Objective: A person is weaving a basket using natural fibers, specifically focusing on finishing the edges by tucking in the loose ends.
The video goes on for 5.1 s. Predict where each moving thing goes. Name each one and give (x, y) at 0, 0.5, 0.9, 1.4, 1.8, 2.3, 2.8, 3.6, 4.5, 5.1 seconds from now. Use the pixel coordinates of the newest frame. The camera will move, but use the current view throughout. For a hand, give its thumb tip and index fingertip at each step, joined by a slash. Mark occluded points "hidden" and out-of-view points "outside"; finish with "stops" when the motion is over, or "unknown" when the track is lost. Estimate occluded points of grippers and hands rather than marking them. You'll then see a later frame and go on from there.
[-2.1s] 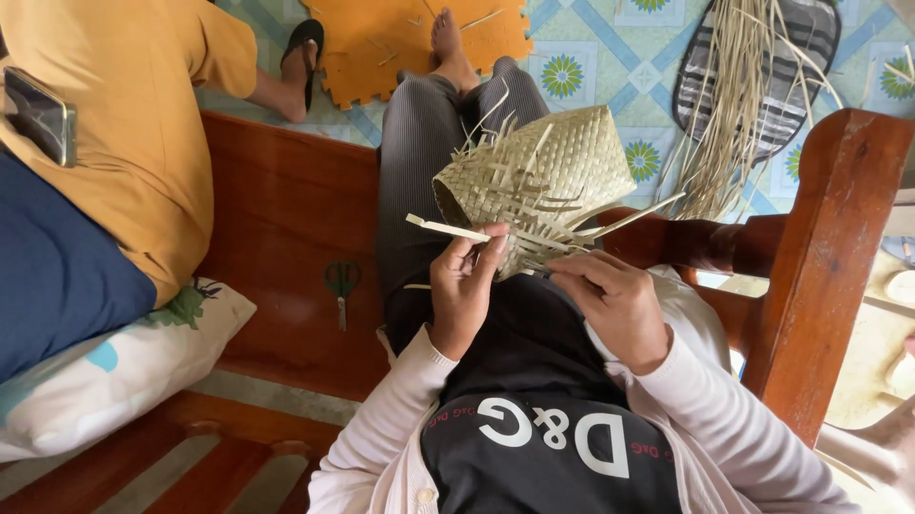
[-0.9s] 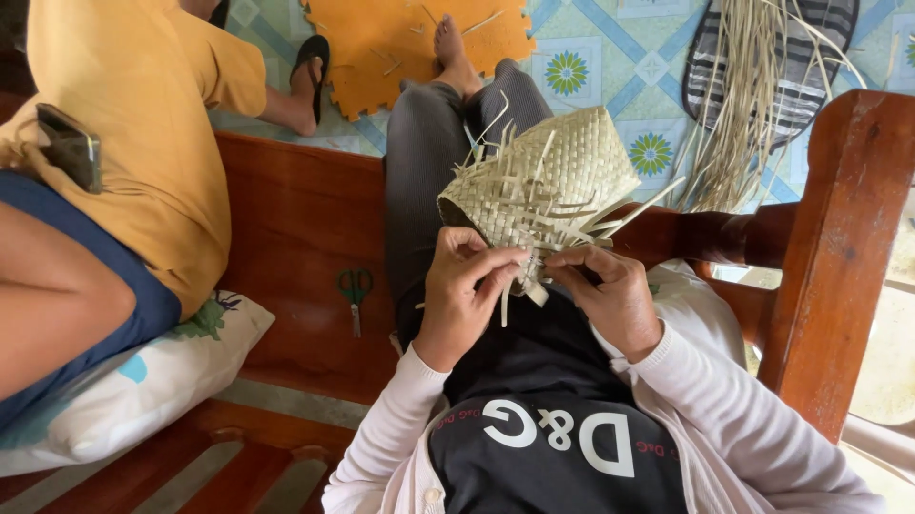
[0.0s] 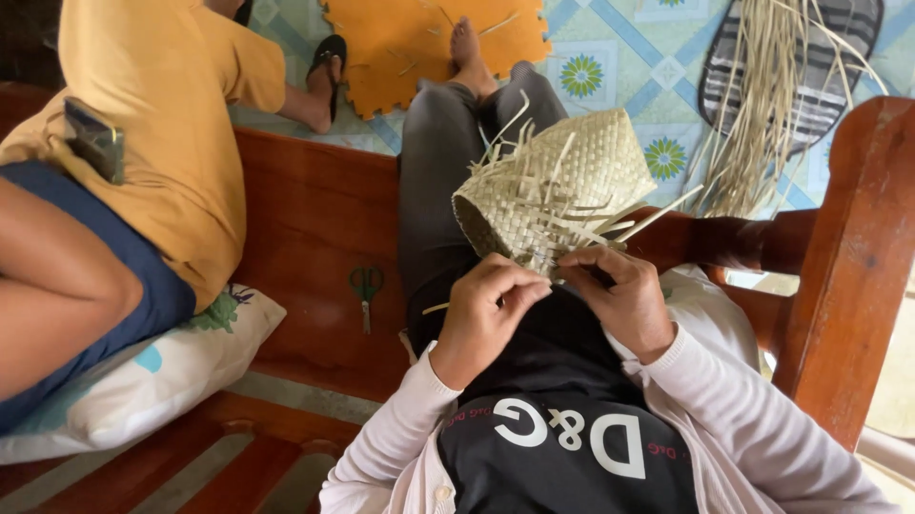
woven straw basket: (552, 188) (561, 187) (565, 188) (578, 190) (576, 189) (559, 189) (553, 194) (550, 187) (549, 194) (545, 212)
small metal weaving tool: hidden (546, 268) (544, 269) (544, 270) hidden hidden hidden hidden (588, 274) (612, 282)
left hand: (551, 288)/(550, 286) (528, 270)/(521, 267) (526, 271)/(520, 273) (537, 263)/(529, 250) (540, 258)/(510, 252) (545, 261)/(521, 251) (530, 249)/(527, 252) (526, 245)/(520, 254) (504, 235)/(508, 259) (527, 245)/(486, 277)
right hand: (563, 264)/(563, 259) (555, 271)/(558, 263) (554, 274)/(558, 266) (554, 275)/(557, 266) (558, 271)/(560, 262) (546, 276)/(544, 259) (552, 278)/(542, 261) (563, 286)/(546, 270) (618, 302)/(603, 285) (626, 293)/(608, 276)

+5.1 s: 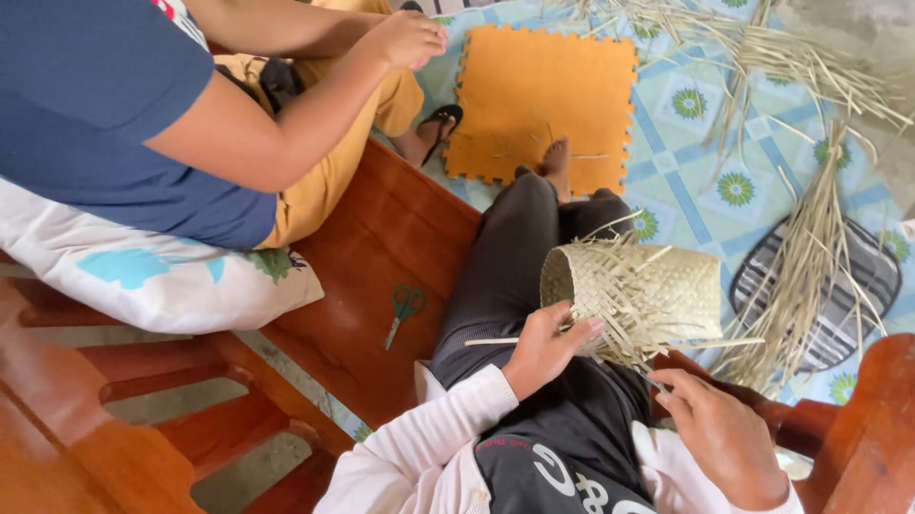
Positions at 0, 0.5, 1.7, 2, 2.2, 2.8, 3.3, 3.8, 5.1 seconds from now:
woven straw basket: (629, 297) (641, 305) (633, 299) (625, 296) (632, 294) (646, 287) stops
small metal weaving tool: (655, 383) (645, 386) (630, 345) (628, 350) hidden hidden hidden hidden hidden
left hand: (601, 318)/(554, 330) (611, 328)/(576, 340) (592, 310)/(565, 335) (588, 311)/(587, 331) (586, 310)/(590, 328) (581, 308)/(582, 339) (582, 311)/(580, 345) (596, 320)/(584, 346) (599, 328)/(608, 347)
right hand: (666, 396)/(651, 377) (647, 369)/(654, 364) (614, 362)/(639, 372) (627, 362)/(651, 366) (650, 361)/(672, 360) (639, 360)/(630, 346) (642, 364)/(628, 352) (639, 362)/(623, 350) (643, 361)/(625, 344)

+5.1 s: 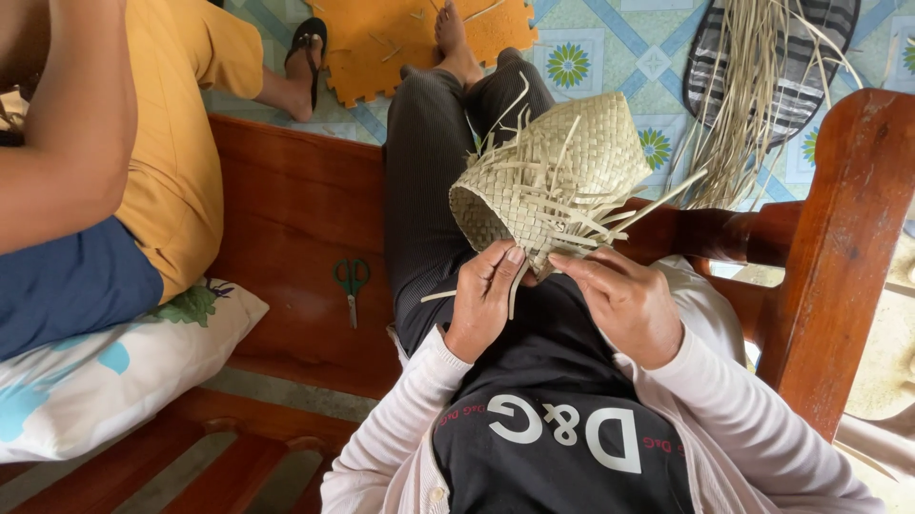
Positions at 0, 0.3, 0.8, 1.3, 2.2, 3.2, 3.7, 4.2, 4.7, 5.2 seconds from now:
left hand: (518, 248)/(537, 262) (519, 251)/(533, 264) (522, 255)/(535, 267) (527, 259)/(539, 272) (523, 240)/(522, 251) (514, 267)/(527, 267) (511, 253)/(508, 249) (518, 251)/(512, 249) (526, 261)/(510, 252) (518, 252)/(506, 248)
right hand: (575, 264)/(549, 256) (568, 264)/(553, 258) (567, 259)/(558, 257) (564, 257)/(567, 253) (551, 264)/(552, 261) (557, 260)/(555, 251) (556, 264)/(554, 255) (552, 266)/(553, 257) (552, 268)/(557, 260) (555, 269)/(548, 256)

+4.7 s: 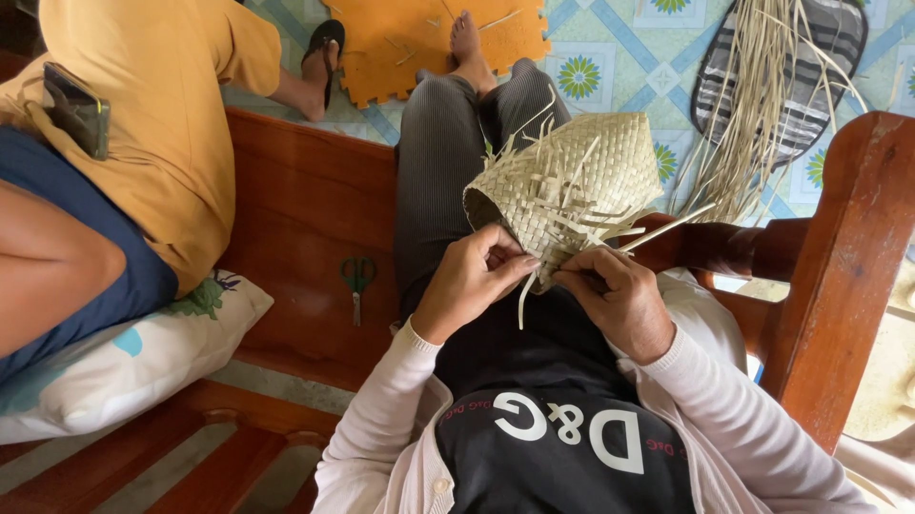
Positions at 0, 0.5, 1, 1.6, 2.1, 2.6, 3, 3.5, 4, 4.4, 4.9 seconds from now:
woven straw basket: (562, 190) (563, 189) (558, 186) (550, 188) (540, 189) (546, 189) (548, 186) (544, 185) (551, 185) (555, 186) (562, 188)
small metal weaving tool: hidden hidden hidden hidden (551, 266) (562, 275) (567, 291) (603, 300) hidden hidden hidden
left hand: (536, 263)/(521, 254) (529, 254)/(517, 250) (544, 253)/(541, 254) (535, 245)/(525, 237) (509, 231)/(498, 223) (499, 223)/(503, 225) (513, 247)/(512, 224) (527, 244)/(512, 261) (521, 238)/(517, 256) (531, 251)/(524, 251) (533, 250)/(531, 251)
right hand: (561, 272)/(567, 264) (565, 272)/(559, 260) (558, 273)/(553, 256) (557, 270)/(541, 246) (596, 293)/(557, 265) (610, 298)/(567, 278) (611, 311)/(577, 288) (613, 299)/(600, 289) (578, 266)/(563, 265) stops

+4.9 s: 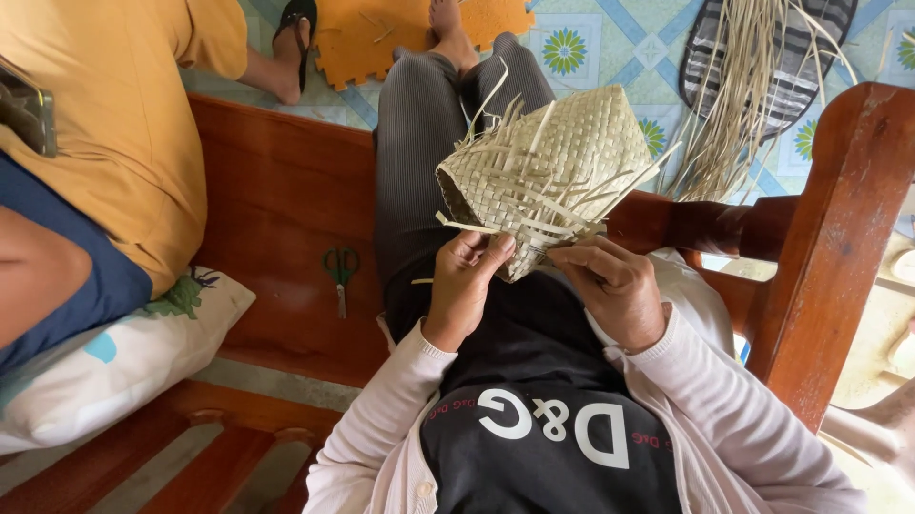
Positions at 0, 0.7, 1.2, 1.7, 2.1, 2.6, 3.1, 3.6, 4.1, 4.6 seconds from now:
woven straw basket: (543, 173) (555, 173) (559, 169) (559, 169) (558, 169) (563, 174) (566, 175) (558, 170) (552, 167) (540, 166)
left hand: (515, 239)/(513, 240) (524, 255)/(536, 246) (529, 287)/(533, 288) (529, 260)/(526, 253) (519, 255)/(515, 248) (521, 251)/(516, 246) (534, 256)/(532, 246) (512, 248)/(501, 258) (506, 242)/(498, 247) (512, 241)/(488, 262)
right hand: (554, 255)/(546, 250) (556, 259)/(556, 254) (556, 257)/(555, 251) (556, 258)/(552, 251) (549, 262)/(547, 258) (554, 263)/(549, 259) (553, 267)/(547, 263) (551, 261)/(546, 253) (558, 264)/(536, 240) (580, 272)/(542, 245)

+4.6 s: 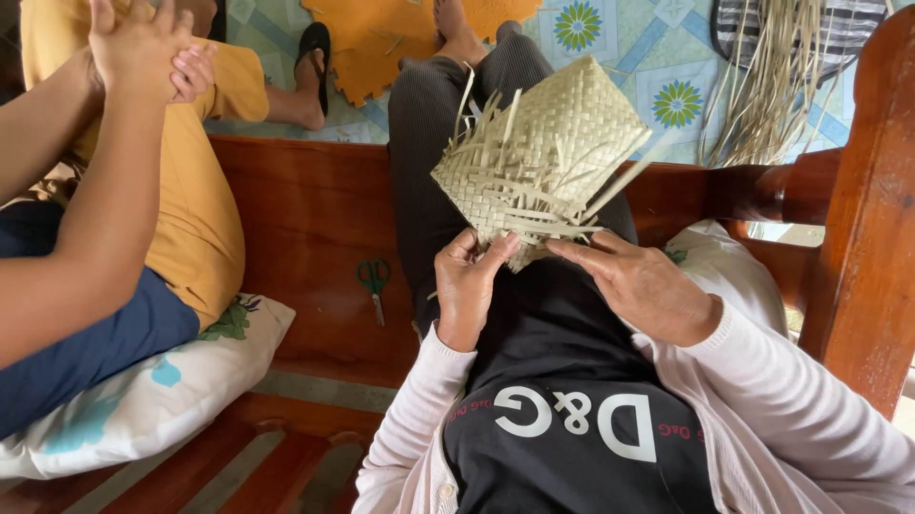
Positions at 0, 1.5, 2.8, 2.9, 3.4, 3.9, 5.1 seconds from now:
left hand: (520, 236)/(499, 259) (507, 235)/(516, 263) (525, 246)/(531, 265) (519, 246)/(530, 265) (524, 251)/(536, 254) stops
right hand: (594, 259)/(551, 237) (584, 253)/(568, 251) (569, 250)/(557, 247) (572, 251)/(560, 247) (577, 252)/(564, 250) stops

